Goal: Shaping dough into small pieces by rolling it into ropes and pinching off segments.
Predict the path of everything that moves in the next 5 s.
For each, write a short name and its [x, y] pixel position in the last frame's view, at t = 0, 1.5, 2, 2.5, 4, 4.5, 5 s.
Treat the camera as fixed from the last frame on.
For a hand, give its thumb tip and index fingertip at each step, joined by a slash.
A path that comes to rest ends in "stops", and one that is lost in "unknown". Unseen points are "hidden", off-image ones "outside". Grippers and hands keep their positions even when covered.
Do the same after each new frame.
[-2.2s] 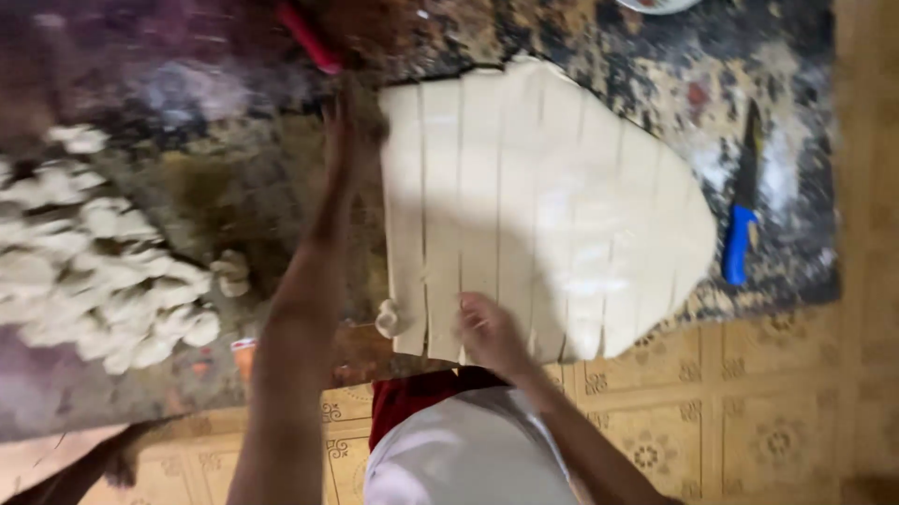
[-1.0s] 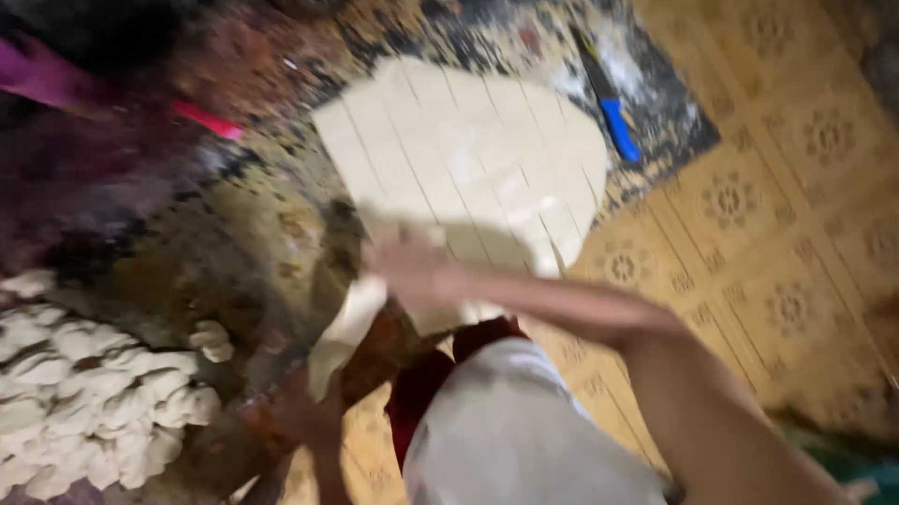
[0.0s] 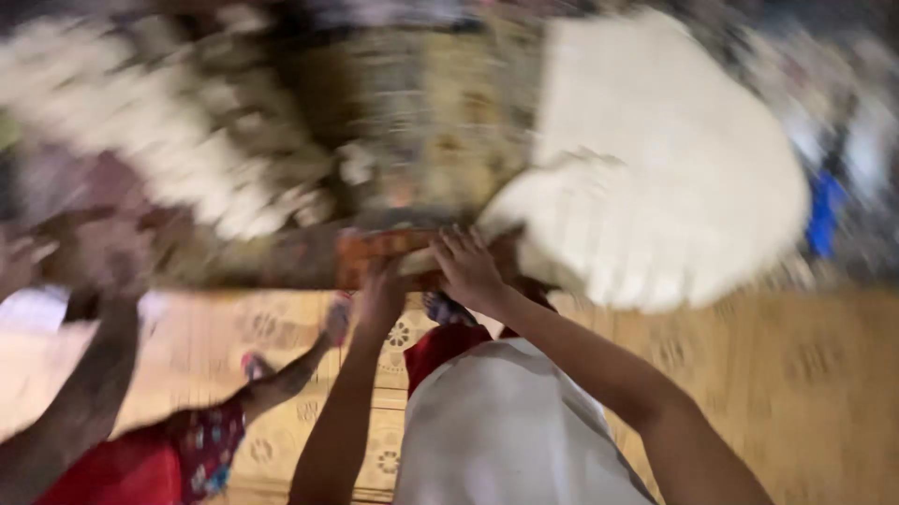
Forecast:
long dough strip: [494, 224] [531, 208] [529, 208] [526, 212] [544, 204] [549, 210] [533, 221]
left hand: [413, 285]/[409, 277] [400, 235]/[340, 213] [438, 227]/[438, 243] [391, 206]/[349, 185] [470, 234]/[463, 222] [466, 209]/[465, 236] [437, 216]/[409, 191]
right hand: [437, 276]/[431, 251] [419, 235]/[429, 241] [460, 261]/[453, 246] [427, 271]/[427, 261] [484, 250]/[494, 238] [473, 245]/[479, 227] [444, 227]/[434, 208]

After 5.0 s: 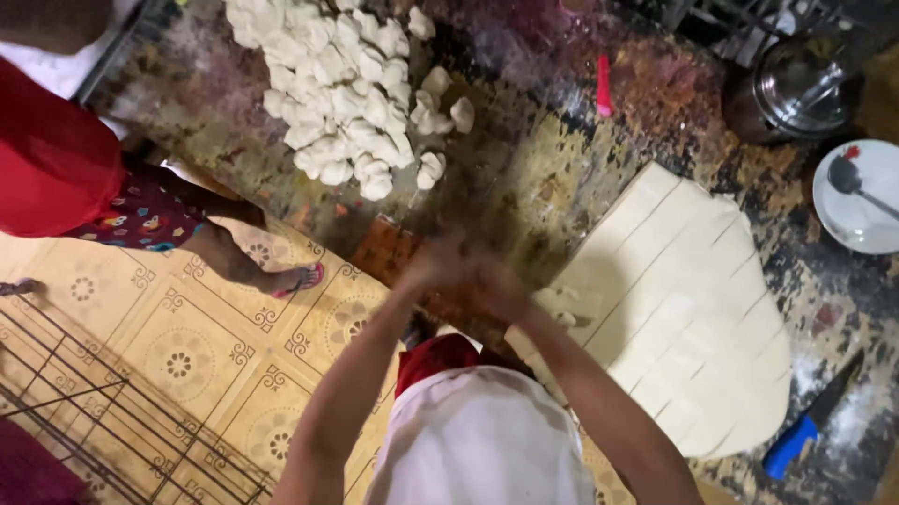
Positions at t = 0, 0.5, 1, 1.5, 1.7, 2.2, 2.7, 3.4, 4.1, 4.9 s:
long dough strip: [548, 309] [509, 300] [522, 307] [491, 290] [487, 280] [481, 271] [496, 283] [479, 269] [473, 262] [480, 312]
left hand: [477, 257]/[466, 225] [509, 269]/[506, 288] [478, 251]/[468, 264] [483, 277]/[483, 267] [488, 283]/[484, 277] [481, 260]/[470, 262] [465, 275]/[464, 256] [481, 261]/[474, 269] [462, 222]/[458, 229] [484, 303]/[482, 299]
right hand: [474, 269]/[475, 250] [498, 300]/[515, 272] [478, 297]/[484, 292] [496, 292]/[484, 267] [486, 295]/[487, 275] [479, 289]/[485, 291] [481, 283]/[463, 269] [469, 301]/[466, 283] [444, 298]/[455, 291] [483, 342]/[491, 287]

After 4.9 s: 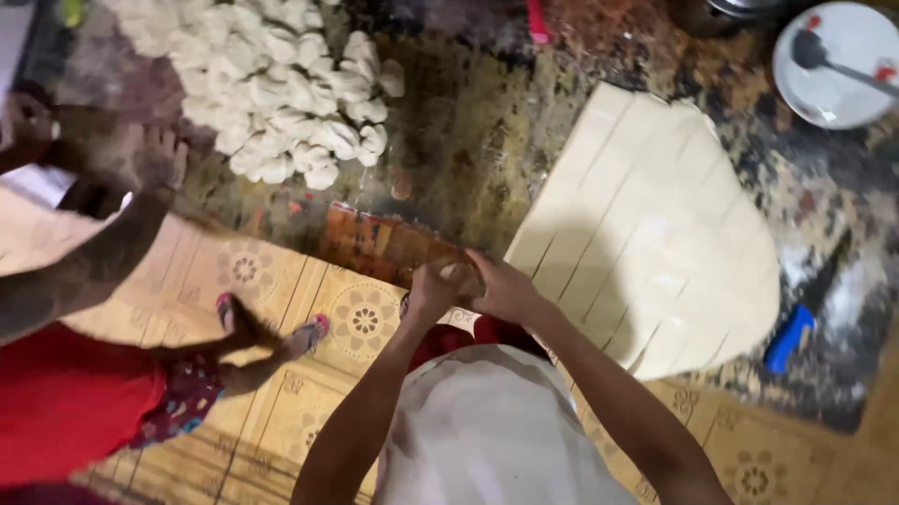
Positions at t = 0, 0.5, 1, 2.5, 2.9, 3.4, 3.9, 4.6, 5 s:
long dough strip: [458, 275] [400, 246] hidden hidden hidden hidden hidden hidden hidden
long dough strip: [562, 189] [562, 189] [562, 189] [428, 224] [477, 242] [490, 212] [474, 230] [506, 228] [497, 235]
left hand: [462, 264]/[460, 261] [400, 215]/[398, 227] [445, 267]/[448, 252] [388, 237]/[377, 194] [422, 259]/[405, 236] [406, 213]/[400, 187] [373, 265]/[372, 242] [397, 235]/[399, 256] [370, 192]/[341, 179]
right hand: [464, 304]/[462, 247] [387, 258]/[399, 261] [443, 272]/[444, 246] [482, 258]/[515, 242] [542, 260]/[547, 224] [408, 227]/[408, 194] [395, 267]/[391, 236] [428, 264]/[424, 256] [372, 260]/[380, 254]

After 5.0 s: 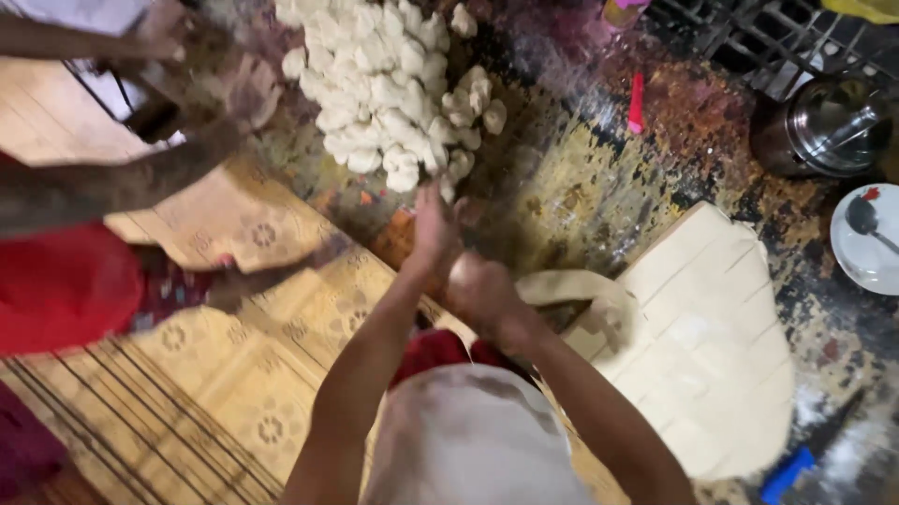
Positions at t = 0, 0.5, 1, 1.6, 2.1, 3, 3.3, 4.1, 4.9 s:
long dough strip: [569, 285] [574, 281] [580, 284] [579, 296] [585, 300] [577, 326] [546, 299] [537, 306] [546, 300]
left hand: [462, 208]/[440, 189] [488, 290]/[481, 276] [483, 256]/[477, 266] [469, 275]/[466, 266] [503, 282]/[490, 289] [500, 309]/[491, 291] [522, 303]/[518, 289] [502, 254]/[489, 217] [538, 282]/[516, 299]
right hand: [452, 270]/[459, 267] [485, 297]/[486, 289] [491, 290]/[488, 287] [486, 280]/[476, 262] [508, 292]/[509, 286] [513, 317]/[513, 290] [532, 312]/[530, 277] [529, 261]/[520, 239] [532, 303]/[542, 294]

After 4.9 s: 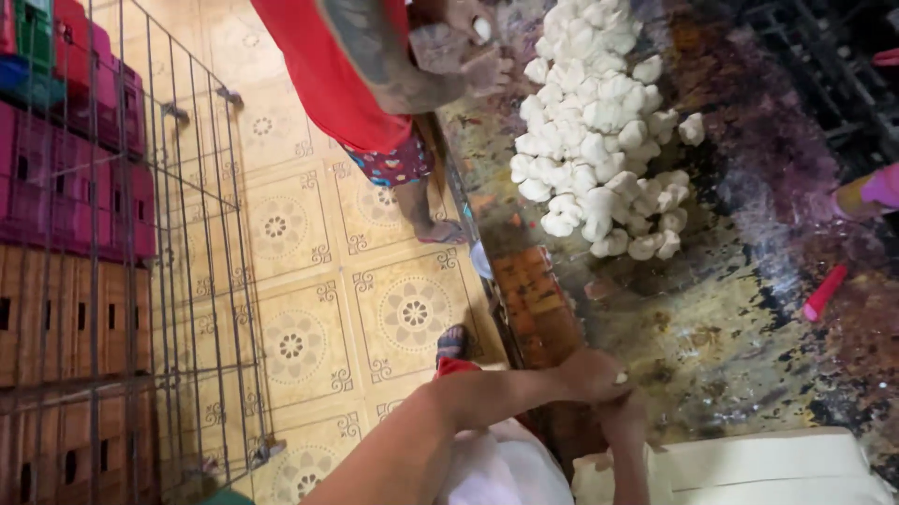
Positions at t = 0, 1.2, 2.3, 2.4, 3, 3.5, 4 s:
long dough strip: [625, 407] [623, 401] [582, 363] [583, 376] [590, 366] [596, 355] [596, 409]
small dough piece: [620, 377] [653, 285] stops
left hand: [637, 386]/[603, 388] [642, 407]/[639, 390] [587, 369]/[583, 355] [595, 372]/[587, 357] [606, 358]/[587, 359] [636, 307]/[635, 256] [603, 402]/[606, 391]
right hand: [603, 400]/[615, 398] [616, 417]/[630, 407] [595, 389]/[591, 353] [605, 404]/[600, 362] [582, 393]/[588, 378] [577, 370]/[591, 352] [583, 417]/[586, 398]

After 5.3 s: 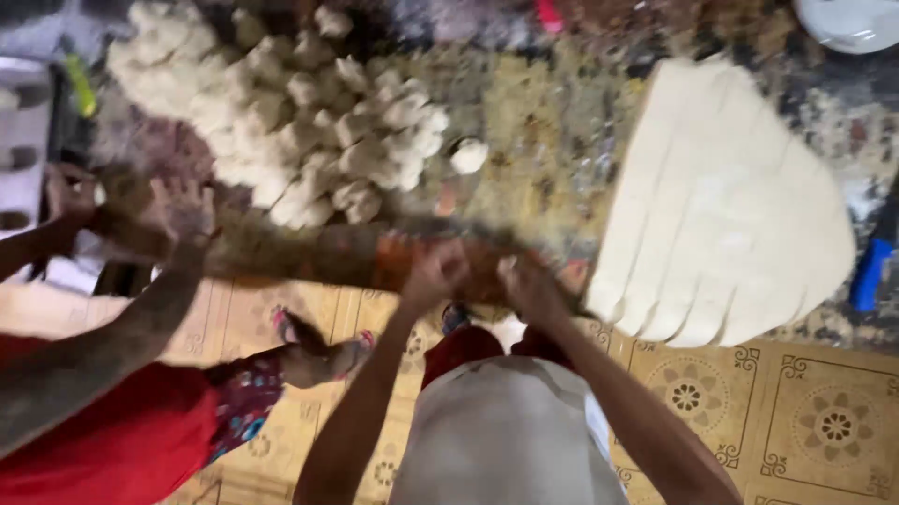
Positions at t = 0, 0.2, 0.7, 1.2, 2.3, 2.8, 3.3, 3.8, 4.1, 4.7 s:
long dough strip: [506, 267] [551, 283] hidden hidden hidden hidden hidden hidden hidden hidden
long dough strip: [632, 189] [632, 189] [632, 189] [636, 173] [551, 254] [552, 208] [555, 244] [574, 235] [573, 232] [588, 240]
small dough piece: hidden hidden hidden hidden hidden hidden hidden hidden [462, 282] [412, 216]
left hand: [479, 260]/[470, 254] [543, 270]/[540, 270] [651, 175]/[632, 174] [658, 121]/[663, 98] [510, 295]/[495, 260] [444, 198]/[411, 170] [446, 291]/[440, 276] [463, 283]/[463, 300] [463, 275]/[463, 293] [483, 292]/[469, 278]
right hand: [492, 260]/[502, 274] [567, 269]/[557, 283] [758, 215]/[740, 211] [604, 263]/[638, 232] [636, 224]/[627, 198] [470, 219]/[476, 188] [462, 291]/[449, 265] [475, 331]/[459, 287] [487, 320]/[497, 305] [493, 294]/[480, 277]

